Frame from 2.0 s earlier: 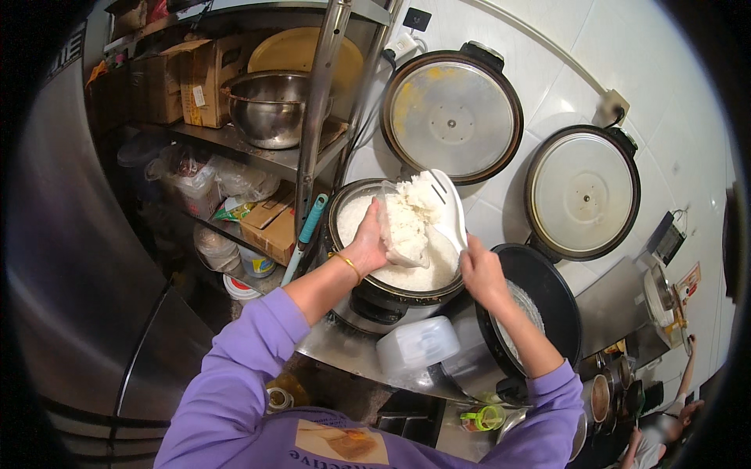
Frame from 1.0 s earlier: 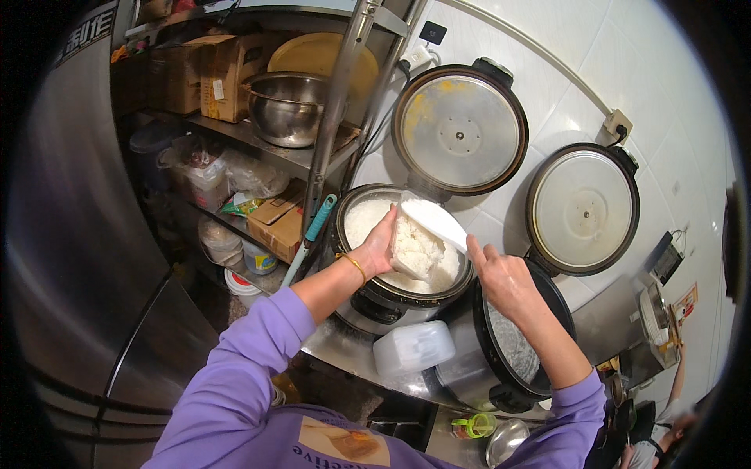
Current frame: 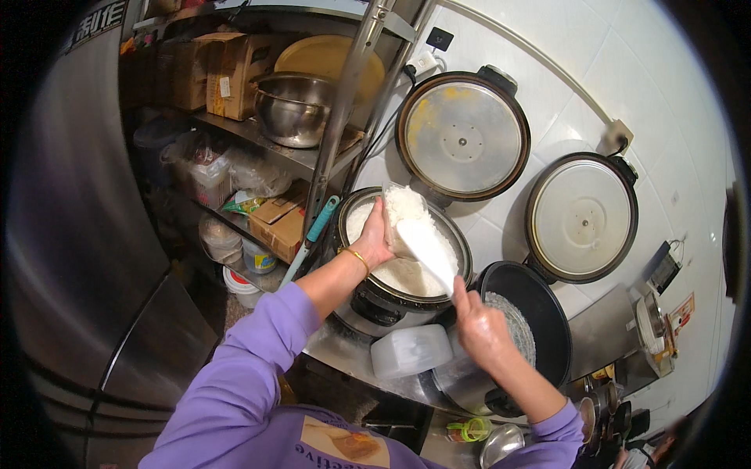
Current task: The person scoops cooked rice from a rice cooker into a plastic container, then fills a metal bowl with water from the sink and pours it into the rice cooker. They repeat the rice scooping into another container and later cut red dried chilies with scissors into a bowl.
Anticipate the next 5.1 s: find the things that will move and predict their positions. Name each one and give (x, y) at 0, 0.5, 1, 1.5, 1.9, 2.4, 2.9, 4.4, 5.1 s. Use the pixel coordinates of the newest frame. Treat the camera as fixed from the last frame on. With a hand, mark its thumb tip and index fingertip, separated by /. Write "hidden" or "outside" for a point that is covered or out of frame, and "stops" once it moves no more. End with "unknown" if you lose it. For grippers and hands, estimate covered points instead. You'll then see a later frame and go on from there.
clear plastic container of rice: (405, 218) (407, 230) (410, 242) (406, 234) (398, 220) (381, 209) (386, 211) (265, 288) (251, 298)
white slotted rice paddle: (428, 252) (442, 239) (431, 229) (444, 223) (437, 227) (412, 250) (432, 234) (414, 351) (407, 351)
left hand: (379, 195)/(415, 202) (386, 197)/(418, 207) (388, 203)/(419, 214) (383, 200)/(416, 211) (369, 191)/(403, 194) (351, 186)/(389, 187) (353, 189)/(389, 188) (247, 271)/(271, 267) (232, 284)/(255, 276)
right hand: (472, 315)/(463, 277) (492, 283)/(482, 248) (482, 276)/(470, 244) (498, 262)/(484, 233) (476, 274)/(468, 243) (449, 312)/(446, 271) (461, 300)/(458, 256) (390, 359)/(375, 353) (492, 251)/(495, 238)

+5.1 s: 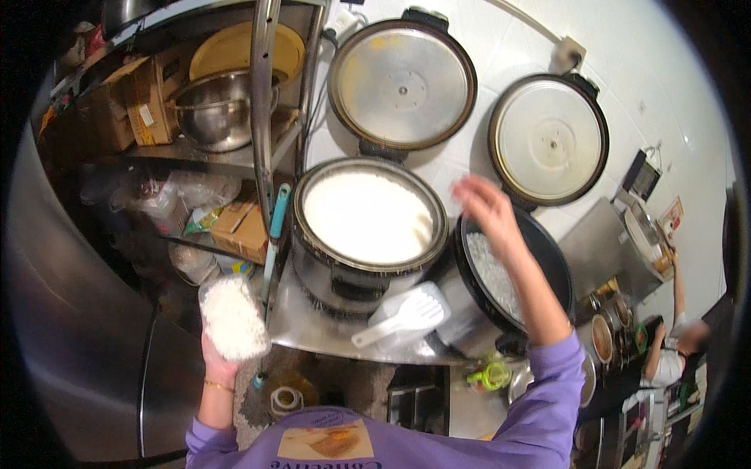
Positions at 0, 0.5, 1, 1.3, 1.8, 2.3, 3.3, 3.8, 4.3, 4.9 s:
clear plastic container of rice: (233, 317) (212, 363) (220, 364) (217, 383) (248, 392) (362, 422) hidden hidden hidden hidden
hinged rice cooker lid with yellow stain: (402, 86) (401, 86) (383, 146) (371, 196) (387, 213) (387, 213) hidden hidden hidden hidden
left hand: (211, 309)/(230, 293) (188, 357)/(206, 332) (191, 361)/(211, 337) (186, 374)/(212, 358) (241, 380)/(275, 373) (370, 409)/(392, 426) unknown
right hand: (461, 198)/(460, 183) (453, 35)/(463, 43) (457, 183)/(465, 156) (425, 254)/(431, 229) (411, 430)/(424, 420) outside unknown

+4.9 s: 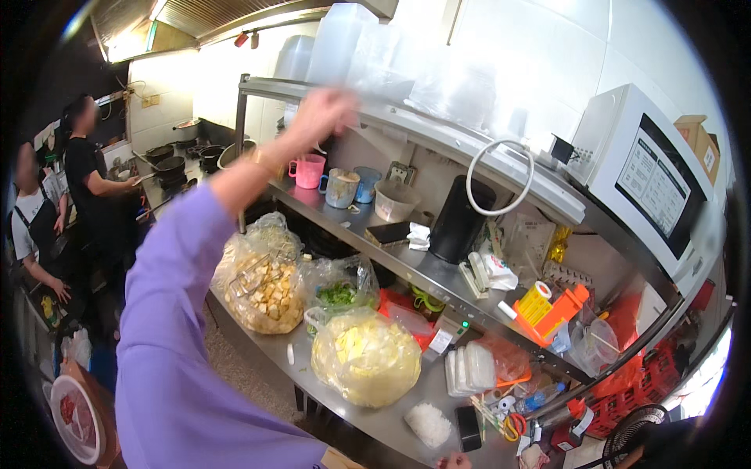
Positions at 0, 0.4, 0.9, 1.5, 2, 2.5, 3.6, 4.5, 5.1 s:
clear plastic container lid: hidden hidden hidden (399, 445) (431, 429) (418, 424) (426, 432) (424, 434) (415, 428)
left hand: (353, 116)/(356, 117) (414, 33)/(399, 29) (372, 17)/(370, 14) (382, 432)/(396, 423) (422, 408)/(426, 400) (411, 399)/(408, 397) (416, 417)/(429, 405) (422, 435)/(431, 415) (402, 434)/(395, 434)
right hand: (446, 452)/(447, 452) (450, 450)/(445, 456) (447, 450)/(442, 452) (433, 447)/(430, 443) (458, 442)/(458, 440) (444, 434)/(447, 432) (441, 440)/(455, 428) (426, 439)/(446, 427) (430, 436)/(439, 431)

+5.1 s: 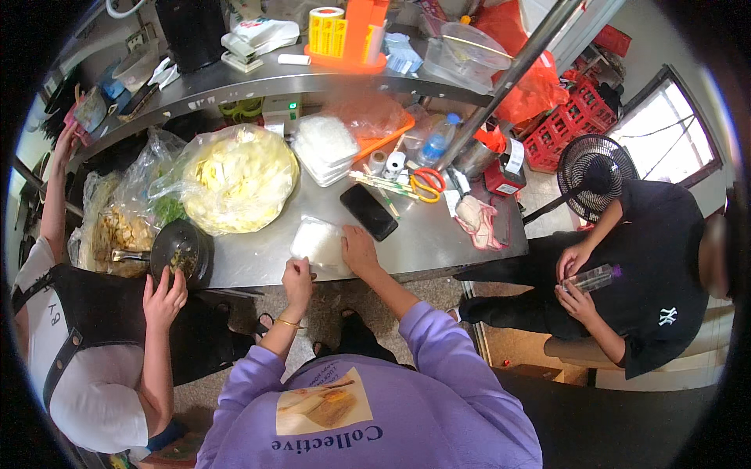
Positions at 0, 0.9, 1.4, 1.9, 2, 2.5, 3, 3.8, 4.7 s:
clear plastic container of rice: (320, 244) (325, 136) (317, 139) (321, 137) (323, 138) (323, 138) hidden hidden hidden
clear plastic container lid: (320, 243) (325, 136) (316, 139) (321, 136) (322, 137) (322, 137) hidden hidden hidden
left hand: (309, 259)/(306, 263) (301, 154)/(291, 158) (304, 142)/(299, 149) (304, 150)/(289, 157) (306, 176)/(300, 179) (319, 390)/(324, 397) (328, 423)/(332, 424) outside/(361, 464) outside
right hand: (338, 243)/(344, 231) (351, 134)/(353, 135) (335, 134)/(327, 134) (344, 123)/(335, 127) (344, 121)/(335, 127) (340, 265)/(330, 260) (268, 401)/(269, 400) outside outside

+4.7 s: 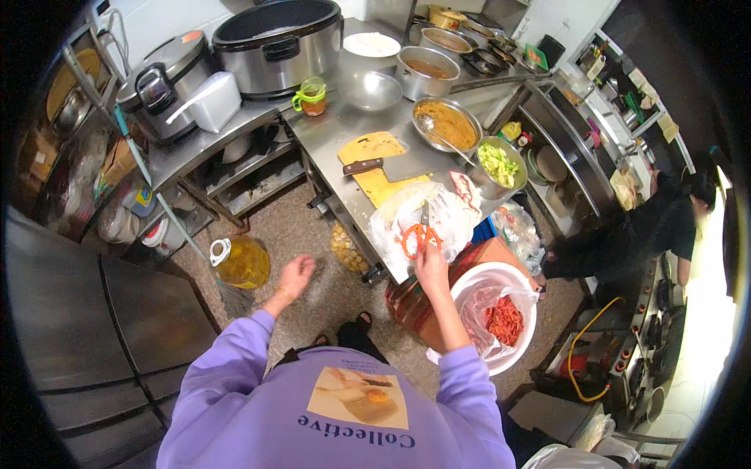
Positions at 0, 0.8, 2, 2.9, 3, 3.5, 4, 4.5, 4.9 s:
orange-handled scissors: (420, 233) (429, 228) (442, 258) (425, 255) (423, 255) (421, 254) (440, 257) (462, 252) (475, 279)
bowl lined with a clear plastic bag: (420, 223) (420, 223) (420, 223) (420, 223) (420, 223) (420, 223) (420, 223) (429, 231) (456, 257)
left hand: (311, 265)/(308, 256) (427, 181)/(432, 171) (321, 148)/(322, 147) (358, 142)/(358, 142) (360, 141)/(361, 141) (357, 145)/(356, 139) (403, 178)/(399, 166) (427, 242)/(436, 236) (443, 255)/(461, 253)
right hand: (420, 254)/(425, 250) (426, 238)/(440, 243) (433, 270)/(436, 263) (418, 267)/(424, 263) (418, 266)/(424, 264) (414, 267)/(420, 264) (434, 263)/(442, 260) (450, 253)/(463, 252) (465, 281)/(485, 281)

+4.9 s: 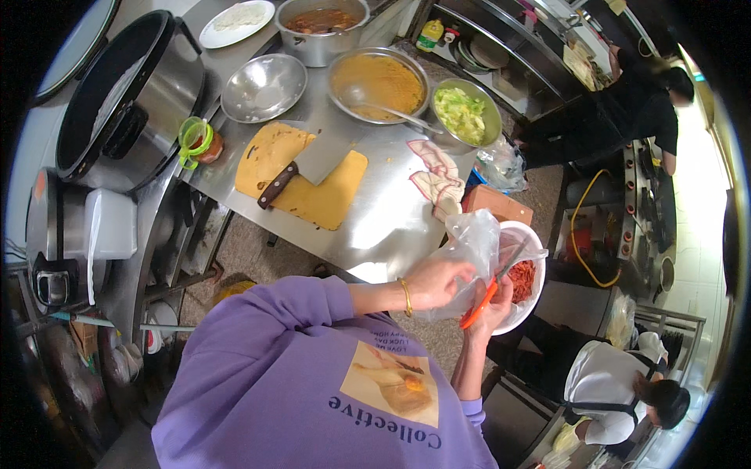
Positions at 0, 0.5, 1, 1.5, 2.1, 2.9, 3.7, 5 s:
orange-handled scissors: (490, 290) (513, 306) (516, 308) (482, 264) (469, 246) (452, 324) (512, 350) (426, 274)
bowl lined with a clear plastic bag: (460, 264) (477, 282) (480, 280) (441, 246) (415, 223) stops
white and pink cloth: (435, 178) (433, 172) (415, 171) (410, 161) stops
handful of dried red chilies: hidden hidden hidden hidden hidden hidden (506, 275) (405, 240)
left hand: (450, 277)/(468, 267) (442, 208)/(442, 203) (404, 201)/(407, 198) (398, 178)/(406, 174) (373, 204)/(384, 190) (471, 213)/(477, 206) (511, 278)/(510, 277) (414, 239)/(413, 238)
right hand: (477, 282)/(497, 272) (499, 301)/(514, 293) (502, 301)/(519, 293) (469, 257)/(487, 247) (461, 241)/(474, 231) (445, 324)/(451, 311) (508, 345)/(509, 339) (417, 271)/(416, 273)

